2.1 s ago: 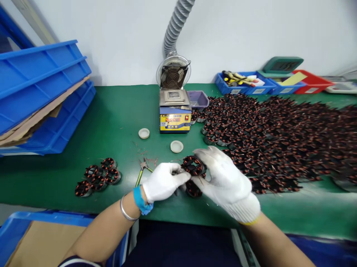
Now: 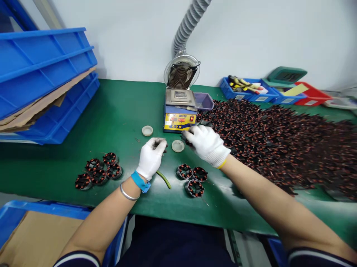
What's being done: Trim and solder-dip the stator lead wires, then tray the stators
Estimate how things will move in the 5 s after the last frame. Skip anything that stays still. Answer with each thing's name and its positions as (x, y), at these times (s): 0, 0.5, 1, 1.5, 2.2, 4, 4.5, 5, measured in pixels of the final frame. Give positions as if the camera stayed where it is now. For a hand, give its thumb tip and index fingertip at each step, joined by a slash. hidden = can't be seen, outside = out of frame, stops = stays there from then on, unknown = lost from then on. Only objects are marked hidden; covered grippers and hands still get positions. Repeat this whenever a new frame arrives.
copper-wound stator: (190, 139) (194, 114) (189, 81) (187, 85) (202, 156) hidden hidden hidden
copper-wound stator: hidden hidden hidden hidden hidden (169, 162) (173, 169) (184, 173)
left hand: (166, 140)/(165, 142) (173, 151)/(170, 146) (173, 159)/(169, 155) (174, 161)/(168, 156) (173, 160)/(169, 156) (142, 131)/(160, 149) (155, 136)/(157, 151) (162, 137)/(172, 149)
right hand: (189, 141)/(185, 133) (192, 120)/(187, 113) (189, 85)/(188, 82) (180, 86)/(191, 86) (197, 160)/(199, 148) (181, 158)/(182, 163) (185, 162)/(185, 164) (195, 165)/(194, 169)

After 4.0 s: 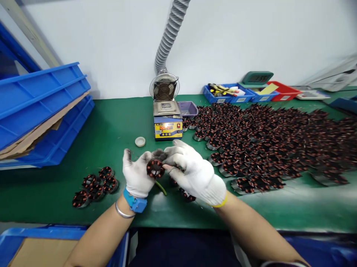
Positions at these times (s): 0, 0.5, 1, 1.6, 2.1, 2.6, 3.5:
copper-wound stator: (156, 168) (157, 174) (166, 176) (161, 161) (175, 182) (184, 161) (177, 168)
left hand: (130, 144)/(147, 158) (144, 146)/(146, 161) (149, 147)/(159, 157) (165, 158)/(164, 157) unknown
right hand: (165, 164)/(167, 168) (166, 166)/(168, 169) (173, 167)/(173, 171) (195, 161)/(194, 157) (182, 184)/(167, 165) (187, 167)/(180, 151) (178, 170)/(171, 157)

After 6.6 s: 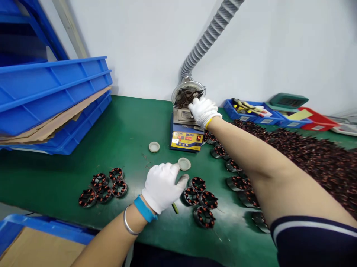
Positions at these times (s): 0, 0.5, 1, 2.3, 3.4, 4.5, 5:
copper-wound stator: (197, 185) (197, 185) (197, 185) (200, 185) outside hidden hidden
copper-wound stator: hidden (195, 103) hidden (204, 172) hidden hidden hidden
copper-wound stator: (209, 200) (209, 200) (209, 200) (212, 199) outside hidden hidden

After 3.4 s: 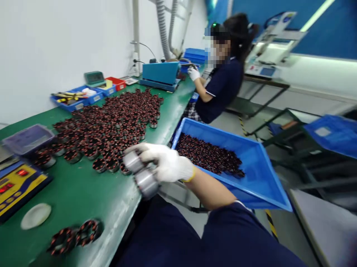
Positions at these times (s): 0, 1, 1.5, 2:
right hand: (143, 179)/(135, 171) (226, 182)/(224, 179) (232, 175)/(231, 176) (161, 204)/(149, 199)

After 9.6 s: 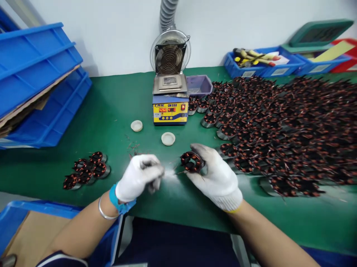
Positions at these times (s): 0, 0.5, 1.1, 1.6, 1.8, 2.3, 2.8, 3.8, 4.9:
copper-wound stator: (192, 162) (193, 149) (181, 135) (173, 125) (173, 123) (171, 91) (169, 58) (186, 135) (179, 163)
left hand: (172, 168)/(165, 176) (162, 155)/(160, 162) (189, 202)/(179, 194) (188, 206)/(179, 196) (188, 206)/(180, 194) (182, 192)/(175, 182) (187, 198)/(178, 186) (185, 200)/(177, 189) (186, 204)/(181, 186)
right hand: (189, 166)/(189, 145) (188, 152)/(192, 137) unknown

